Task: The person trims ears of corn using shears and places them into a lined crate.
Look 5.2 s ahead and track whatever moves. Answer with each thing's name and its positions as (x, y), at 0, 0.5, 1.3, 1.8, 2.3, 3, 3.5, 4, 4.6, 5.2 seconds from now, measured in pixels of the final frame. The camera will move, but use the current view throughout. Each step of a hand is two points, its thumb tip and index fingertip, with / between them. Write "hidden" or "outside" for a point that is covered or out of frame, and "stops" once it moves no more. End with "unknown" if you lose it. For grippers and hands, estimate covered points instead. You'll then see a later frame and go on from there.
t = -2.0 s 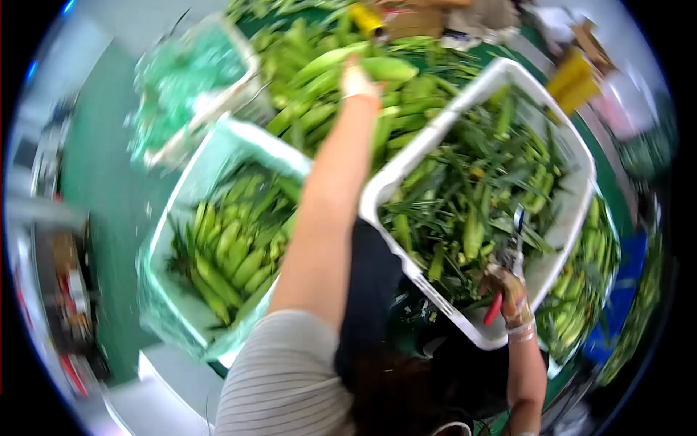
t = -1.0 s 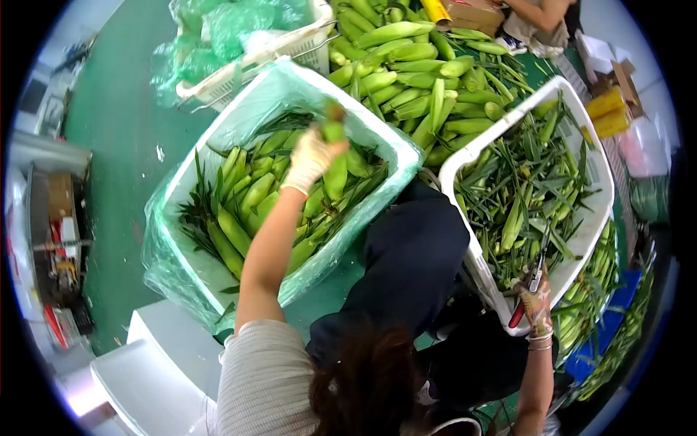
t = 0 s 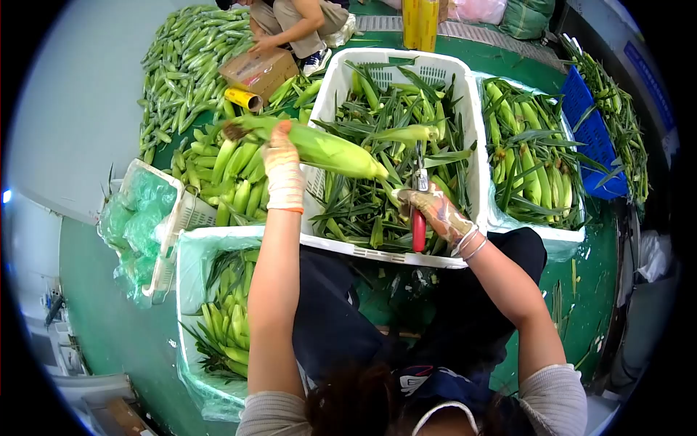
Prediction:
red-handled shears: (420, 191) (406, 180) (419, 170) (413, 159) (405, 190) (406, 209) (410, 237) (356, 205) (412, 170) (409, 194)
ear of corn: (319, 149) (352, 151) (348, 178) (342, 183) hidden hidden hidden hidden hidden hidden
ear of corn: (243, 357) (243, 357) (243, 357) (243, 357) (243, 357) (245, 357) (233, 327) (292, 198) (370, 139) (345, 200)
left hand: (281, 120)/(291, 124) (329, 110)/(338, 114) (372, 162)/(360, 145) (361, 170)/(364, 164) (244, 127)/(259, 120) (239, 353)/(239, 358) (253, 332)/(242, 336) (278, 231)/(280, 194) (343, 128)/(333, 99) (369, 192)/(360, 174)
right hand: (397, 193)/(404, 195) (388, 200)/(390, 196) (409, 189)/(416, 191) (403, 178)/(402, 176) (403, 206)/(401, 199) (401, 220)/(402, 211) (406, 254)/(400, 222) (349, 223)/(349, 175) (384, 188)/(396, 166) (403, 218)/(397, 178)

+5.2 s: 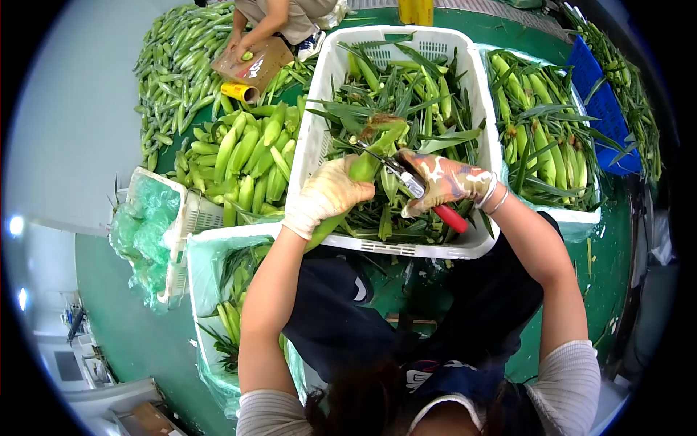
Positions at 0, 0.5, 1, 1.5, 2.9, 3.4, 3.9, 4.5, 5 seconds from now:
red-handled shears: (414, 186) (421, 184) (421, 115) (496, 134) (372, 185) (429, 143) (412, 163) (393, 179) (412, 156)
ear of corn: (345, 196) (353, 183) (366, 177) (229, 156) hidden hidden hidden hidden hidden
ear of corn: hidden hidden hidden hidden (295, 119) (353, 171) (342, 165) (299, 118) (308, 145)
left hand: (371, 187)/(361, 166) (372, 190)/(375, 168) (347, 143)/(350, 143) (221, 162)/(231, 153) (316, 134)/(271, 100) (375, 180)/(358, 133) (353, 150)/(348, 138) (246, 117)/(261, 113) (244, 113)/(272, 114)
right hand: (409, 214)/(400, 169) (418, 215)/(401, 192) (393, 123)/(399, 122) (475, 121)/(491, 112) (354, 210)/(372, 176) (417, 170)/(405, 143) (400, 187)/(399, 172) (380, 198)/(401, 157) (392, 161)/(396, 168)

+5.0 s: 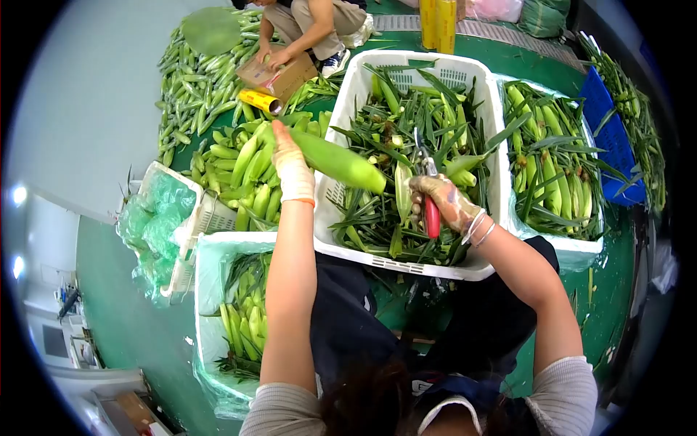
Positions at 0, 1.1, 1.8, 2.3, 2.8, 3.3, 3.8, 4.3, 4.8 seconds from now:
red-handled shears: (429, 180) (476, 178) (461, 205) (389, 161) (417, 179) (427, 177) (436, 179) (437, 195) (415, 207)
ear of corn: (332, 160) (230, 183) hidden hidden hidden hidden hidden hidden hidden
ear of corn: hidden (231, 325) (235, 326) (314, 165) (363, 169) (368, 181) (378, 191) (380, 193) (341, 135)
left hand: (275, 123)/(299, 127) (212, 194)/(225, 181) (243, 315)/(237, 317) (295, 225)/(280, 201) (377, 156)/(358, 133) (380, 183)/(369, 150) (376, 193)/(391, 172) (384, 189)/(393, 181) (282, 134)/(295, 131)
right hand: (411, 183)/(413, 190) (463, 187)/(467, 171) (453, 220)/(453, 196) (377, 155)/(363, 162) (399, 197)/(414, 175) (412, 194)/(415, 196) (430, 207)/(428, 205) (423, 221)/(417, 209) (400, 222)/(425, 187)

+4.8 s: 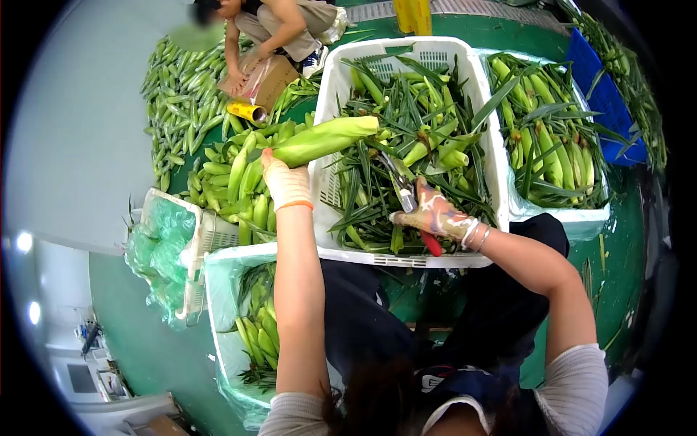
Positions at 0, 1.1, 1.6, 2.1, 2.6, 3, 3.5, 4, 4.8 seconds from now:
red-handled shears: (408, 201) (415, 213) (430, 216) (330, 232) (440, 172) (454, 153) (445, 167) (420, 183) (446, 160)
ear of corn: hidden (263, 340) (277, 342) (230, 232) (336, 176) (417, 125) (332, 177) (361, 198) (366, 195)
left hand: (264, 147)/(278, 141) (210, 201)/(220, 187) (289, 349)/(278, 346) (256, 243)/(257, 217) (342, 200)/(349, 176) (382, 139)/(361, 116) (347, 157)/(328, 145) (390, 188)/(374, 170) (378, 188)/(385, 183)
right hand: (393, 220)/(417, 179) (416, 223)/(418, 227) (422, 221)/(425, 216) (334, 252)/(330, 206) (426, 195)/(439, 191) (431, 163)/(431, 153) (437, 168)/(450, 172) (408, 203)/(415, 174) (432, 177)/(438, 185)

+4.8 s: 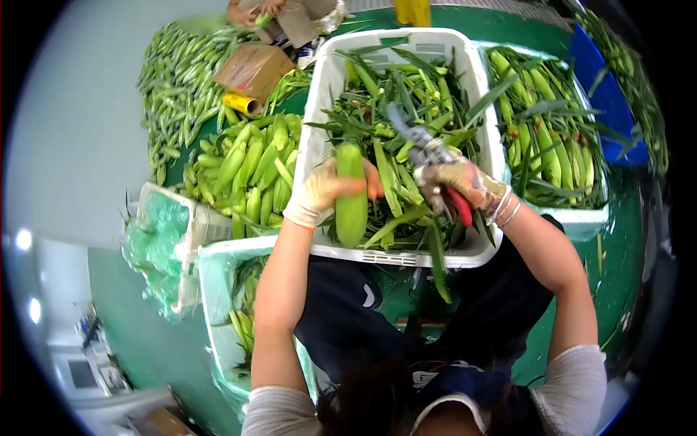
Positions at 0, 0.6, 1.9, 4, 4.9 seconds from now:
red-handled shears: (436, 158) (424, 189) (380, 199) (426, 176) (420, 212)
ear of corn: (350, 195) (221, 172) hidden hidden hidden
ear of corn: hidden (261, 337) (298, 193) (264, 168) (253, 184)
left hand: (362, 187)/(371, 181) (188, 196)/(199, 180) (298, 222)/(291, 193) (253, 163)/(258, 152) (255, 342)/(246, 344)
right hand: (420, 176)/(427, 183) (419, 198)/(422, 194) (373, 220)/(385, 189) (415, 156)/(410, 167) (405, 205)/(411, 206)

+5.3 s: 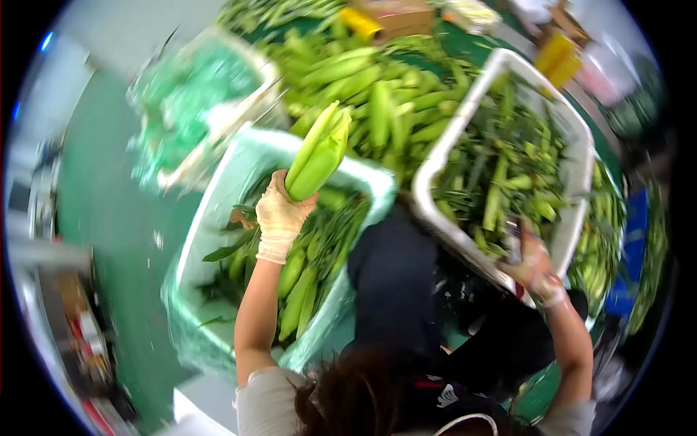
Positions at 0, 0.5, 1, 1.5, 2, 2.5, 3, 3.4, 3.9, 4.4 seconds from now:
red-handled shears: (514, 249) (547, 232) (585, 219) (580, 230) (595, 222) (556, 212) (569, 232) (584, 209) (542, 222) (528, 232)
ear of corn: (310, 166) (471, 162) (505, 162) (516, 166) (479, 123) (476, 166) (482, 177) (463, 150) (379, 116) (379, 116)
strip of corn husk: hidden hidden hidden hidden (587, 175) (591, 195) (591, 195) hidden hidden hidden
left hand: (309, 193)/(289, 179) (480, 185)/(499, 157) (525, 169)/(560, 156) (546, 178)/(533, 168) (517, 105)/(509, 106) (530, 189)/(526, 161) (552, 196)/(537, 184) (523, 133)/(513, 147) (365, 47)/(382, 54) (263, 260)/(250, 261)
right hand: (500, 261)/(521, 218) (541, 223)/(533, 227) (581, 224)/(568, 223) (570, 226)/(569, 225) (584, 222)/(580, 208) (549, 227)/(551, 208) (562, 246)/(553, 230) (578, 213)/(568, 210) (535, 223)/(529, 222) (525, 228)/(516, 233)

